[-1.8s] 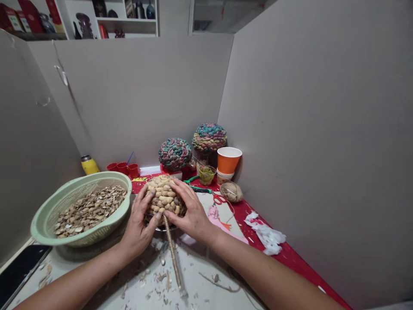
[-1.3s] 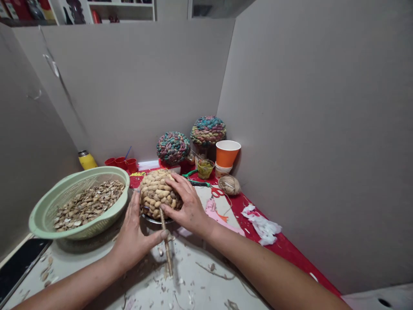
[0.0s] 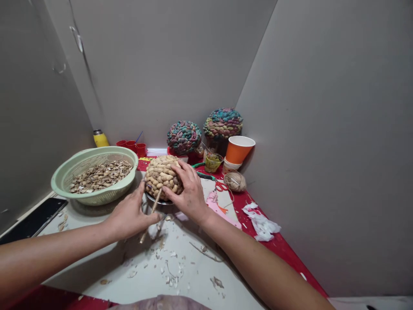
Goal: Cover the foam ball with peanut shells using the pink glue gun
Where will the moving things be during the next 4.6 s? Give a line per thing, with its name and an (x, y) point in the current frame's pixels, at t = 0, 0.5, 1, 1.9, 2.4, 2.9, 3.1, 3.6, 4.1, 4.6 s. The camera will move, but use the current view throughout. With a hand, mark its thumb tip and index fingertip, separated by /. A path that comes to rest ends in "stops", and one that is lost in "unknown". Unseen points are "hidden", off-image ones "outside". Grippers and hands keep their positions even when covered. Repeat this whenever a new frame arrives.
peanut-shell-covered foam ball with two stick legs: (163, 178) (166, 179) (168, 175) (197, 144) (183, 115) (195, 146) (191, 159) (169, 173) (166, 178) (166, 183)
left hand: (158, 212)/(146, 180) (152, 208)/(139, 177) (154, 211)/(141, 178) (171, 192)/(145, 150) (170, 167)/(137, 133) (162, 190)/(156, 157) (165, 195)/(160, 171) (163, 188)/(162, 196) (161, 190)/(165, 201) (158, 190)/(165, 208)
right hand: (165, 187)/(169, 167) (174, 173)/(183, 157) (175, 171)/(184, 152) (239, 163)/(254, 115) (265, 126)/(256, 128) (251, 118)/(227, 119) (231, 122)/(208, 122) (187, 144)/(173, 150) (177, 151)/(169, 158) (172, 155)/(167, 159)

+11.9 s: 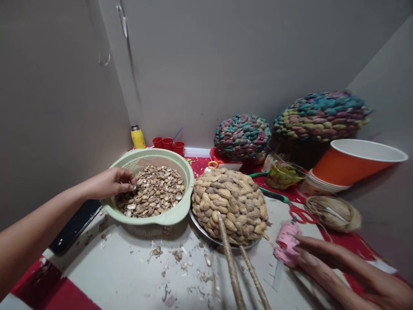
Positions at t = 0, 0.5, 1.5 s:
single peanut shell piece: (135, 185) (148, 197) (205, 200)
left hand: (137, 191)/(135, 190) (150, 201)/(150, 197) (208, 202)/(200, 185)
right hand: (302, 258)/(295, 244) (304, 252)/(293, 238) (387, 246)/(367, 246)

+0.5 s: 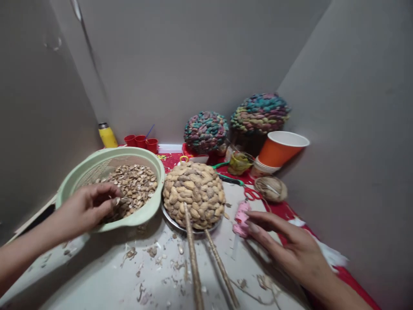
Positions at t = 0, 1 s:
single peanut shell piece: (117, 201) (169, 196)
left hand: (119, 205)/(121, 200) (170, 198)/(165, 182)
right hand: (251, 225)/(245, 216) (298, 210)/(289, 212)

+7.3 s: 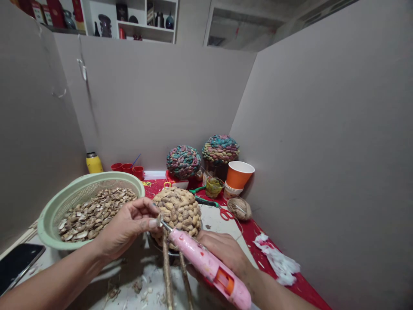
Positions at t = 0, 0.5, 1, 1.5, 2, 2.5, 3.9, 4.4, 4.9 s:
left hand: (160, 224)/(155, 214) (161, 223)/(157, 209) (162, 225)/(157, 208) (160, 223)/(157, 207) (159, 222)/(155, 204) (156, 220)/(152, 203) (160, 221)/(155, 205) (161, 222)/(156, 205) (159, 218)/(154, 202)
right hand: (200, 266)/(208, 269) (196, 265)/(209, 268) (194, 260)/(209, 268) (193, 255)/(211, 264) stops

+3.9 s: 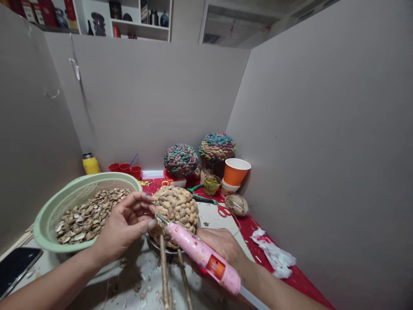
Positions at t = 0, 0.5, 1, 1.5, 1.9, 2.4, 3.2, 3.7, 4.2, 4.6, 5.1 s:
pink glue gun: (201, 254) (200, 256) (200, 255) (201, 255) (232, 233) (225, 237) hidden hidden hidden hidden hidden
single peanut shell piece: (158, 220) (159, 221) (157, 217) (155, 212) (154, 211) (161, 220) hidden hidden (159, 223) hidden hidden
left hand: (157, 220)/(152, 204) (158, 222)/(153, 205) (156, 218)/(151, 201) (152, 214)/(145, 197) (151, 213)/(143, 205) (157, 224)/(156, 232) (167, 221)/(166, 235) (161, 219)/(163, 229) (155, 221)/(160, 211) (152, 223)/(153, 198) (156, 220)/(156, 198)
right hand: (191, 254)/(209, 262) (190, 254)/(210, 262) (192, 254)/(208, 265) (196, 251)/(210, 265) (226, 235)/(234, 241) (230, 240)/(233, 234) (193, 209)/(189, 212) (191, 217)/(186, 218) (173, 232)/(164, 230) (178, 222)/(168, 214) (178, 206)/(173, 190)

